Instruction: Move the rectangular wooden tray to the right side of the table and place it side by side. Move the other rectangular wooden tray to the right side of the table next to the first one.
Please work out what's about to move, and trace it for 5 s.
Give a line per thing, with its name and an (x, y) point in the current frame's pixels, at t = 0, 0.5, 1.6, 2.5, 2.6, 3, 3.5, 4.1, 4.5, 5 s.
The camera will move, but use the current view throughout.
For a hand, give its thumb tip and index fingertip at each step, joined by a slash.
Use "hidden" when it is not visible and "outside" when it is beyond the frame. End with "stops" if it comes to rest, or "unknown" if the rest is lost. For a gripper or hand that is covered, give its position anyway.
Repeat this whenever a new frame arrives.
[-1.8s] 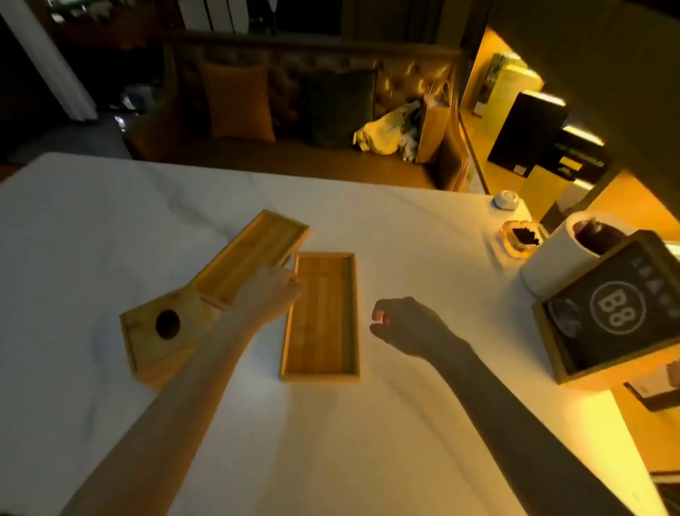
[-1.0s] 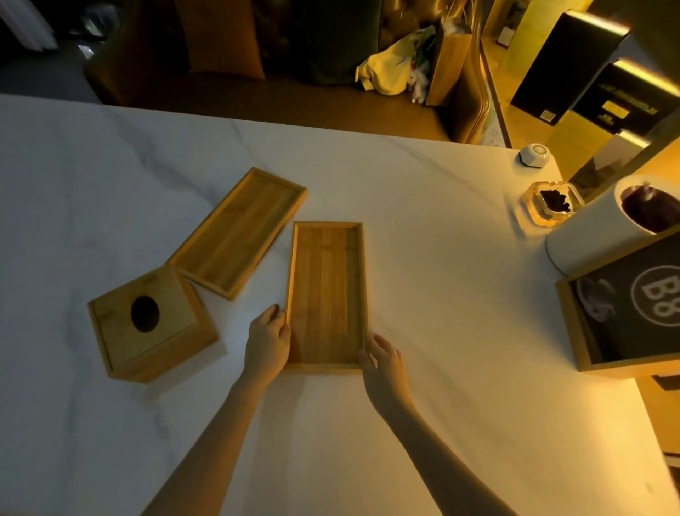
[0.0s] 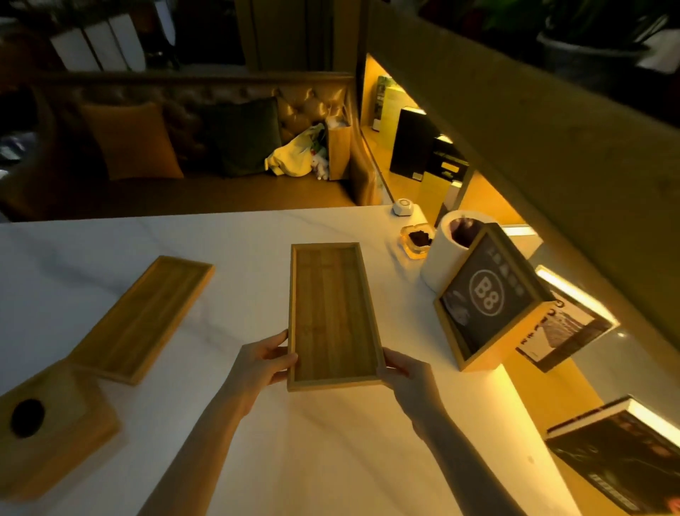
rectangular wooden tray: (331, 313) (397, 311) (400, 315) (407, 314) stops
rectangular wooden tray: (144, 317) (144, 317) (144, 317) (144, 317) (144, 317) (144, 317) (144, 317) (144, 317) (144, 317) (172, 323)
left hand: (295, 352)/(295, 332) (366, 341)/(361, 324) (376, 346)/(369, 328) (396, 361)/(383, 338) (395, 364)/(385, 338) (396, 367)/(386, 339) (398, 367)/(386, 339) (274, 324)/(268, 334) (130, 305)/(122, 321) (91, 342)/(87, 340)
right hand: (377, 361)/(368, 348) (441, 360)/(430, 349) (446, 363)/(443, 356) (432, 389)/(443, 362) (434, 388)/(445, 361) (437, 387)/(449, 361) (434, 383)/(444, 360) (349, 319)/(357, 327) (211, 319)/(216, 316) (148, 362)/(174, 336)

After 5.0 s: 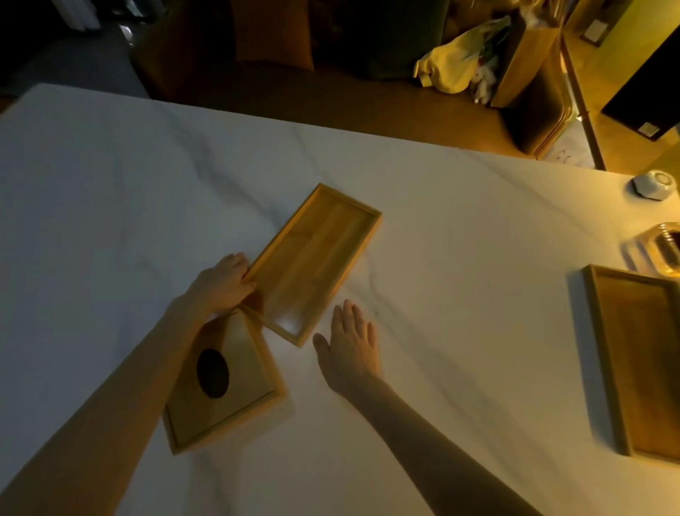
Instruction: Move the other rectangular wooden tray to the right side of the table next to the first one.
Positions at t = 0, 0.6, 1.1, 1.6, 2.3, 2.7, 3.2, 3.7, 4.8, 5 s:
rectangular wooden tray: (311, 262) (315, 256) (360, 254) (470, 281) (526, 334) (520, 326) (513, 322) (521, 326) (540, 337) (542, 338)
left hand: (253, 281)/(246, 274) (254, 270)/(264, 258) (309, 294)/(315, 277) (446, 360)/(447, 332) (532, 406)/(533, 392) (517, 385)/(509, 363) (498, 376)/(489, 354) (504, 386)/(487, 354) (527, 434)/(511, 391) (533, 438)/(516, 394)
right hand: (318, 330)/(341, 301) (323, 311)/(315, 305) (407, 340)/(397, 317) (569, 422)/(555, 378) (631, 454)/(608, 429) (608, 431)/(590, 409) (594, 420)/(581, 403) (609, 431)/(600, 411) (590, 485)/(609, 438) (592, 486)/(611, 438)

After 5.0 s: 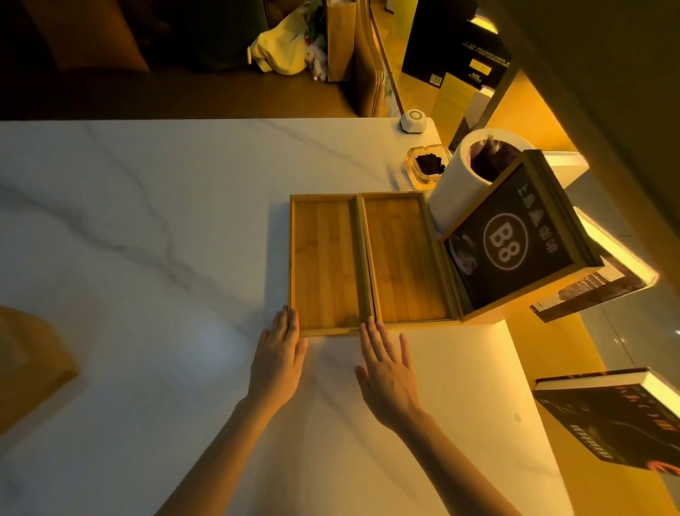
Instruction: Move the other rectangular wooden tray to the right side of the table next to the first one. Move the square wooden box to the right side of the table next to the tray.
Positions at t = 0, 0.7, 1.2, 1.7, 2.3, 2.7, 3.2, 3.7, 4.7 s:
square wooden box with oval hole: (25, 364) (25, 364) (25, 364) (25, 364) (25, 364) (33, 358) (34, 362) (84, 321) (371, 326)
left hand: (304, 338)/(292, 309) (308, 340)/(295, 310) (308, 337)/(295, 308) (301, 336)/(291, 307) (81, 318)/(88, 340) outside outside outside (345, 336)/(327, 293)
right hand: (351, 360)/(361, 320) (356, 357)/(364, 319) (357, 358)/(365, 319) (353, 344)/(359, 321) (157, 314)/(182, 317) (51, 381)/(65, 333) outside/(41, 362) (40, 360)/(72, 355) (411, 385)/(423, 370)

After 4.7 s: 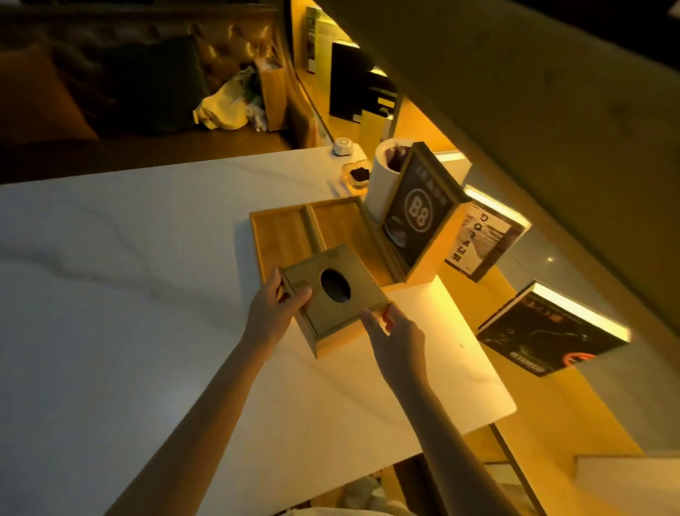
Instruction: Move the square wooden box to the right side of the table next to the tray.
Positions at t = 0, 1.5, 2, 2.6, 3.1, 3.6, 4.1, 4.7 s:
square wooden box with oval hole: (334, 297) (384, 339) (386, 339) (386, 337) (398, 326) (415, 314) (421, 310) (422, 306)
left hand: (308, 283)/(290, 260) (379, 343)/(353, 310) (372, 337)/(359, 299) (383, 348)/(359, 308) (396, 329)/(375, 293) (411, 317)/(392, 281) (422, 314)/(399, 279) (422, 310)/(401, 277)
right hand: (364, 308)/(373, 302) (422, 347)/(439, 330) (415, 355)/(437, 344) (386, 372)/(403, 339) (402, 356)/(416, 324) (423, 337)/(436, 309) (432, 332)/(446, 302) (439, 317)/(441, 298)

